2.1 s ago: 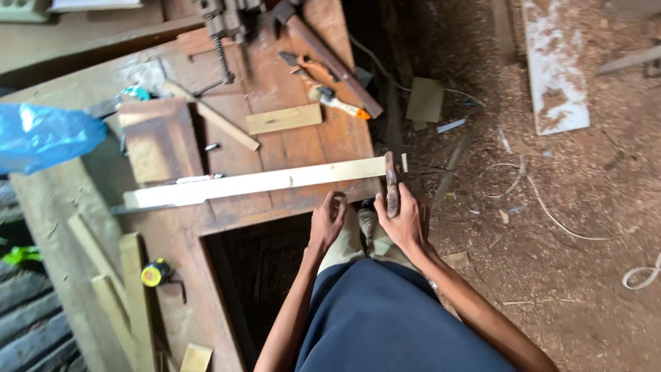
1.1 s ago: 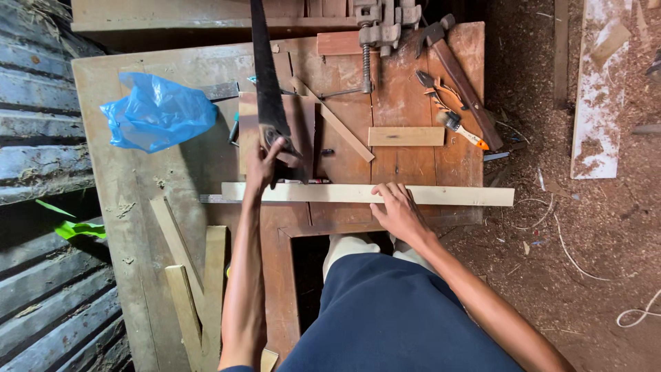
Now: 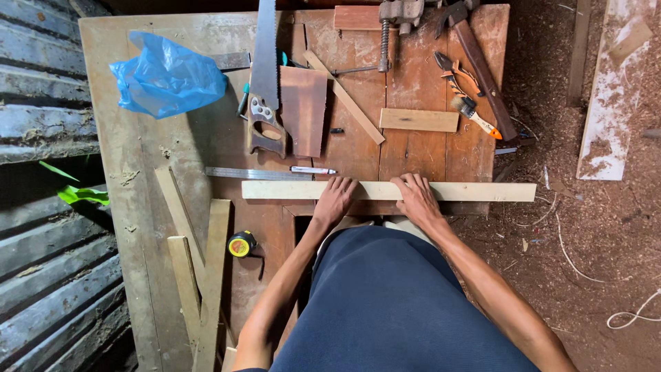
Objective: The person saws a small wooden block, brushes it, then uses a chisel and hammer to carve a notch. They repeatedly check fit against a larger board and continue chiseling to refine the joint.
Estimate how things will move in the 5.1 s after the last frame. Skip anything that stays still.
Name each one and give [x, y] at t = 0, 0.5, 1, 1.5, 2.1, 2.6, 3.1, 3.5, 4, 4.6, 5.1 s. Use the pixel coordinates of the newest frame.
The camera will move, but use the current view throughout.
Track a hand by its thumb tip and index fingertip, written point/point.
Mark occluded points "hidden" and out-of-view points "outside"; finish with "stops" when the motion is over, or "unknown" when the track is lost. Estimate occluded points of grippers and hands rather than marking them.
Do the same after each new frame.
long pale wooden plank: [388, 191] [401, 197] [388, 188] stops
small tan wooden block: [419, 120] [427, 125] [372, 178] [307, 212] [295, 202] [331, 210] [346, 222] [352, 222] [353, 221] [351, 219] [359, 212]
square reddish-brown board: [294, 111] [294, 111] [294, 111] [301, 107] [339, 99] [419, 163] stops
left hand: [351, 198]/[354, 179] [374, 215]/[365, 202] [375, 202]/[370, 195] [300, 218]/[301, 210] [284, 206]/[287, 200] [335, 214]/[335, 208] [356, 226]/[354, 219] [363, 225]/[360, 219] [363, 224]/[360, 218] [361, 223]/[358, 216] [371, 216]/[364, 211]
right hand: [401, 204]/[395, 181] [432, 147]/[434, 118] [384, 200]/[386, 174] [322, 136]/[333, 124] [364, 131]/[370, 133] [446, 185]/[444, 184] [435, 185]/[455, 160] [423, 194]/[437, 160] [424, 197]/[437, 163] [427, 199]/[442, 164] [429, 198]/[438, 174]

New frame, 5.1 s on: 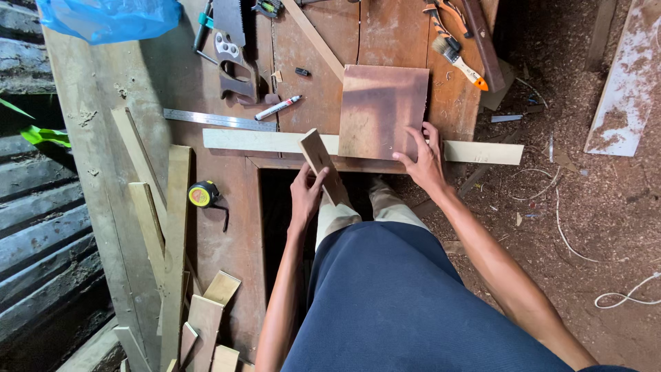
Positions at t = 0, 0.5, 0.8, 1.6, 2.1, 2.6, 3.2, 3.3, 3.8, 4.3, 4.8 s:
small tan wooden block: [323, 168] [379, 150] [384, 151] [380, 156] stops
left hand: [326, 170]/[321, 165] [364, 160]/[362, 153] [352, 170]/[349, 133] [337, 157]/[339, 147] stops
right hand: [395, 157]/[406, 129] [392, 164]/[403, 128] [406, 160]/[410, 154] [411, 165]/[412, 155] [416, 162]/[418, 150] [418, 161]/[419, 149] [416, 161]/[418, 150] stops

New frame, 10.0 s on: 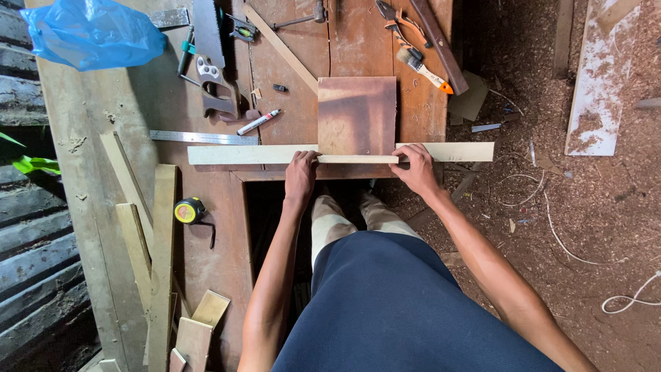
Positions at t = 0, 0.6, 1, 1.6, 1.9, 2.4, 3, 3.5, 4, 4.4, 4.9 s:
small tan wooden block: [357, 159] [358, 158] [360, 155] [348, 137] [344, 139] [331, 137] [274, 114] [275, 110] [276, 106] stops
left hand: [317, 163]/[318, 155] [317, 163]/[318, 155] [320, 162]/[318, 154] [312, 147]/[326, 141] [337, 146]/[347, 140] [334, 147]/[333, 143] [288, 131]/[278, 121] [286, 119]/[286, 116] [284, 119]/[283, 114] [286, 121]/[284, 122] [286, 122]/[285, 124]
right hand: [392, 165]/[395, 157] [391, 164]/[393, 155] [388, 163]/[392, 156] [378, 159]/[377, 146] [361, 185]/[363, 164] [340, 171]/[348, 162] [281, 149]/[288, 144] [285, 141]/[291, 135] [286, 140]/[293, 131] [289, 139]/[296, 128] [286, 136]/[294, 121]

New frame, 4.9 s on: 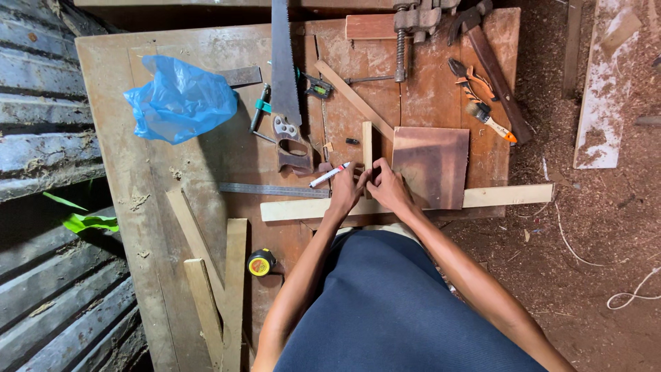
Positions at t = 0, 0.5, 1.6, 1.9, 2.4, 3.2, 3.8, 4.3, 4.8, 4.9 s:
blue plastic bag: [181, 101] [181, 101] [151, 117] [244, 156] stops
wide chisel with wooden handle: [232, 79] [232, 79] [232, 79] [196, 73] [192, 75] [368, 168] [384, 187] [387, 186] stops
left hand: [369, 170]/[361, 169] [344, 159]/[325, 148] [196, 98]/[191, 95] [203, 82]/[192, 52] [203, 79]/[199, 71] [362, 157]/[372, 163] [384, 210]/[378, 180] [403, 233]/[404, 197] [405, 218]/[407, 196] [412, 206]/[401, 199]
right hand: [368, 183]/[374, 167] [365, 182]/[377, 161] [348, 173]/[368, 150] [353, 174]/[372, 154] [351, 182]/[369, 162] [365, 193]/[364, 196] [383, 196]/[380, 208] [390, 198]/[383, 204] [404, 183]/[388, 189] [410, 187]/[400, 189]

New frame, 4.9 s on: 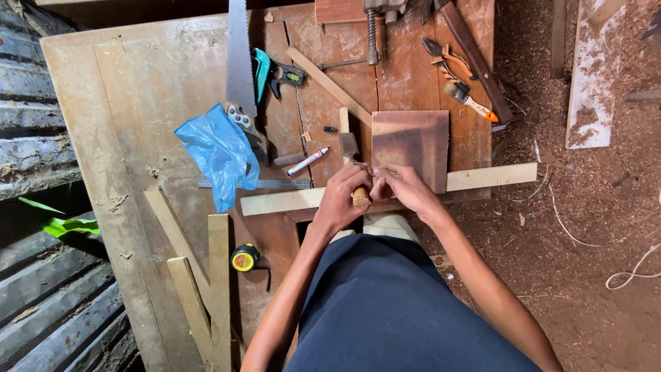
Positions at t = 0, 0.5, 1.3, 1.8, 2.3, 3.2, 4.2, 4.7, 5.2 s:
wide chisel with wooden handle: [354, 169] [369, 159] [361, 160] [351, 166] [357, 164] [347, 169] [345, 167] [341, 164] [351, 165]
claw hammer with dark wooden handle: [470, 49] [465, 33] [449, 96] [425, 188] [422, 224] [408, 231] [417, 230] [403, 227] [421, 228]
left hand: [379, 192]/[368, 186] [394, 157]/[382, 176] [387, 149]/[377, 169] [381, 164]/[370, 174] [390, 177]/[381, 175] [378, 165]/[366, 182] [373, 159]/[365, 177] [371, 158]/[363, 176] [384, 156]/[373, 174]
right hand: [383, 174]/[374, 177] [479, 96]/[496, 69] [443, 140]/[452, 159] [416, 217]/[423, 230] [416, 254]/[426, 276] [411, 260]/[420, 279] [415, 259]/[420, 266] [406, 258]/[415, 273] [422, 259]/[426, 266]

